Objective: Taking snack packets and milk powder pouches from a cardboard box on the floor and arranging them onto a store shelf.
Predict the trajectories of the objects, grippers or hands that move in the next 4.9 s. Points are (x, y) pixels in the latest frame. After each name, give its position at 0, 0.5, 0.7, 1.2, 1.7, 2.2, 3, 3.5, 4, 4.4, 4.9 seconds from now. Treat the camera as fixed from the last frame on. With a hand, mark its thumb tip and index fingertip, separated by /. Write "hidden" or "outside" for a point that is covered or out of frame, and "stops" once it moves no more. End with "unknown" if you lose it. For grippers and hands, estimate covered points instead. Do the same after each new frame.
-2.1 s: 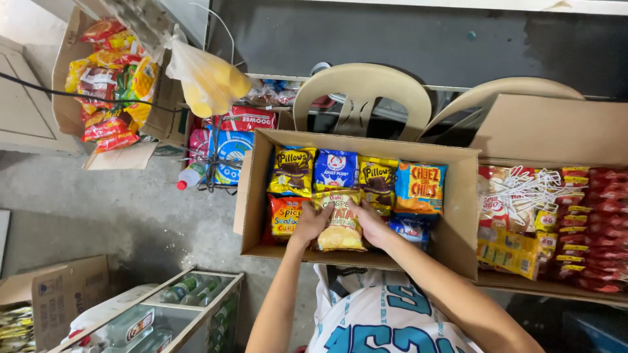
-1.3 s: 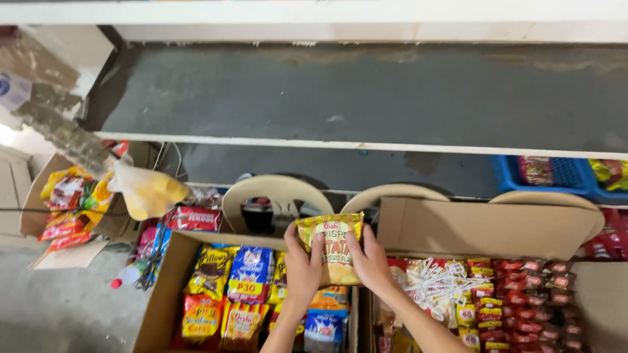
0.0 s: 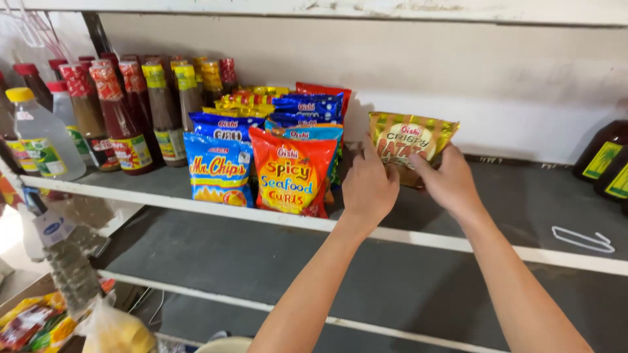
gold Oishi Crispy Patata packet: (408, 147) (386, 122) (378, 122) (375, 126) (376, 124) (374, 124) (372, 120) (371, 110) stops
left hand: (392, 170)/(362, 136) (385, 131)/(348, 99) (376, 134)/(348, 112) (381, 145)/(359, 121) (373, 159)/(370, 134) (370, 166)/(363, 137) (387, 162)/(379, 137) (375, 232)/(381, 220) outside outside outside
right hand: (412, 155)/(425, 152) (396, 126)/(409, 123) (389, 126)/(405, 117) (394, 143)/(405, 126) (396, 161)/(392, 128) (396, 165)/(387, 136) (398, 160)/(393, 129) (388, 228)/(384, 202) outside outside outside

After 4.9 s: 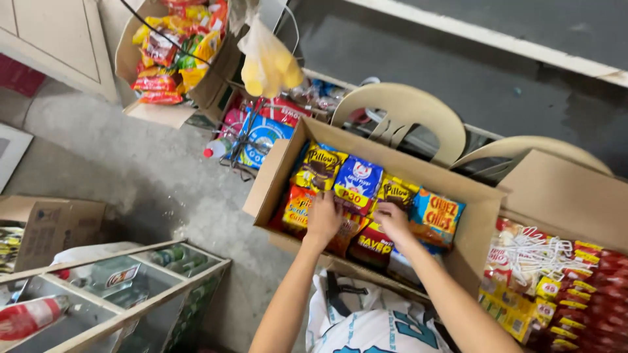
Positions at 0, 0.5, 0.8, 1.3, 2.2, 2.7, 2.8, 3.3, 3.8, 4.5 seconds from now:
striped Oishi Prawn Crackers packet: (343, 231) (355, 225) (373, 201) (522, 178) hidden hidden hidden hidden hidden hidden
left hand: (338, 205)/(330, 194) (347, 218)/(336, 203) (362, 189)/(355, 179) (474, 145)/(461, 145) unknown
right hand: (374, 213)/(376, 206) (361, 222)/(363, 219) (389, 187)/(384, 185) (520, 152)/(502, 147) outside unknown

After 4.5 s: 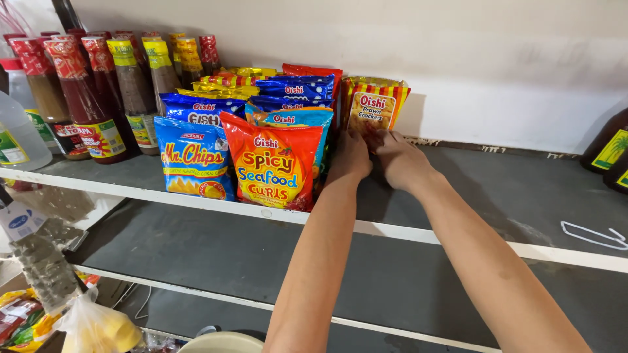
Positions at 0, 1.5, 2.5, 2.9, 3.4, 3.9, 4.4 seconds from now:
striped Oishi Prawn Crackers packet: (373, 115) (388, 95) stops
left hand: (364, 158)/(354, 134) (262, 331)/(266, 314) outside outside outside outside outside
right hand: (390, 163)/(380, 157) (329, 329)/(330, 308) outside outside outside outside outside

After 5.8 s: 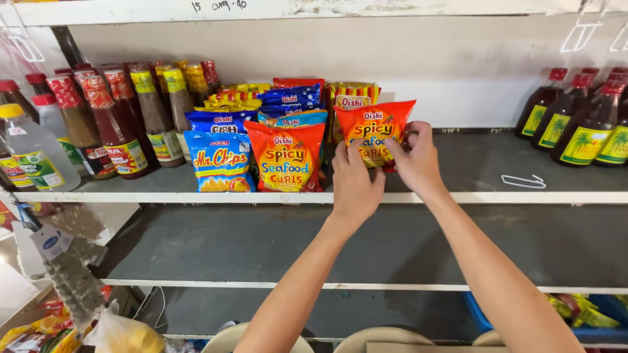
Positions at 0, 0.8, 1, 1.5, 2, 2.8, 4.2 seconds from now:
red Oishi Spicy Seafood Curls packet: (373, 135) (358, 114) (356, 114) (358, 115) (357, 113) (349, 126) (349, 126)
left hand: (379, 171)/(359, 138) (366, 137)/(347, 103) (360, 144)/(346, 106) (362, 149)/(351, 110) (362, 139)/(360, 127) (368, 202)/(371, 178) outside
right hand: (388, 141)/(408, 128) (373, 149)/(368, 120) (378, 153)/(366, 122) (381, 157)/(368, 123) (377, 147)/(368, 133) (380, 160)/(375, 137) outside

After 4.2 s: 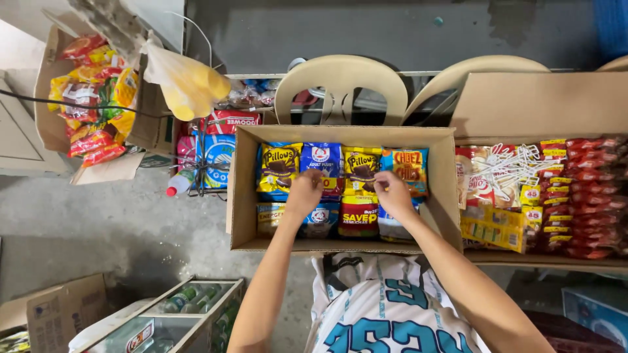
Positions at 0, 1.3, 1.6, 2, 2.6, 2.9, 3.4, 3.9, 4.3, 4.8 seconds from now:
yellow Oishi Pillows packet: (361, 172) (355, 174) (355, 173) (373, 157) (464, 109) (603, 23) outside hidden hidden outside
left hand: (320, 179)/(321, 173) (347, 177)/(342, 182) (347, 168)/(345, 173) (361, 158)/(347, 138) (441, 135)/(445, 73) (567, 91)/outside unknown
right hand: (375, 182)/(376, 176) (368, 180)/(366, 185) (370, 172)/(369, 181) (397, 151)/(392, 158) (489, 95)/(468, 82) (620, 18)/outside outside unknown

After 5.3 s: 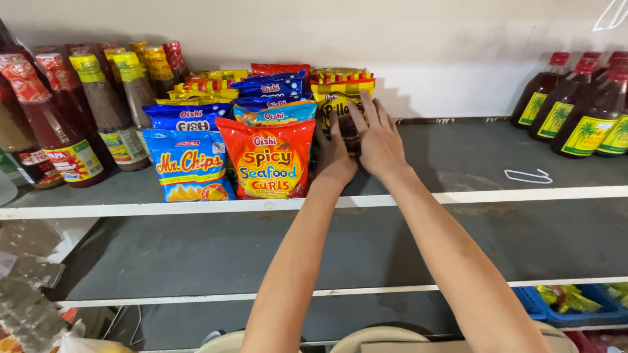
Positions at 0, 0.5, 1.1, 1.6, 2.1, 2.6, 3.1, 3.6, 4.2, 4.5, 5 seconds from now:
yellow Oishi Pillows packet: (342, 115) (344, 115) (340, 130) stops
blue and orange Cheez Chips packet: outside outside outside outside outside outside outside outside outside outside (376, 219)
left hand: (357, 159)/(330, 111) (354, 162)/(334, 112) (358, 182)/(352, 143) (316, 339)/(311, 302) outside outside outside outside outside outside (339, 239)/(319, 209)
right hand: (366, 142)/(351, 102) (369, 143)/(354, 99) (367, 175)/(382, 141) (329, 331)/(334, 316) outside outside outside outside outside outside (380, 241)/(392, 207)

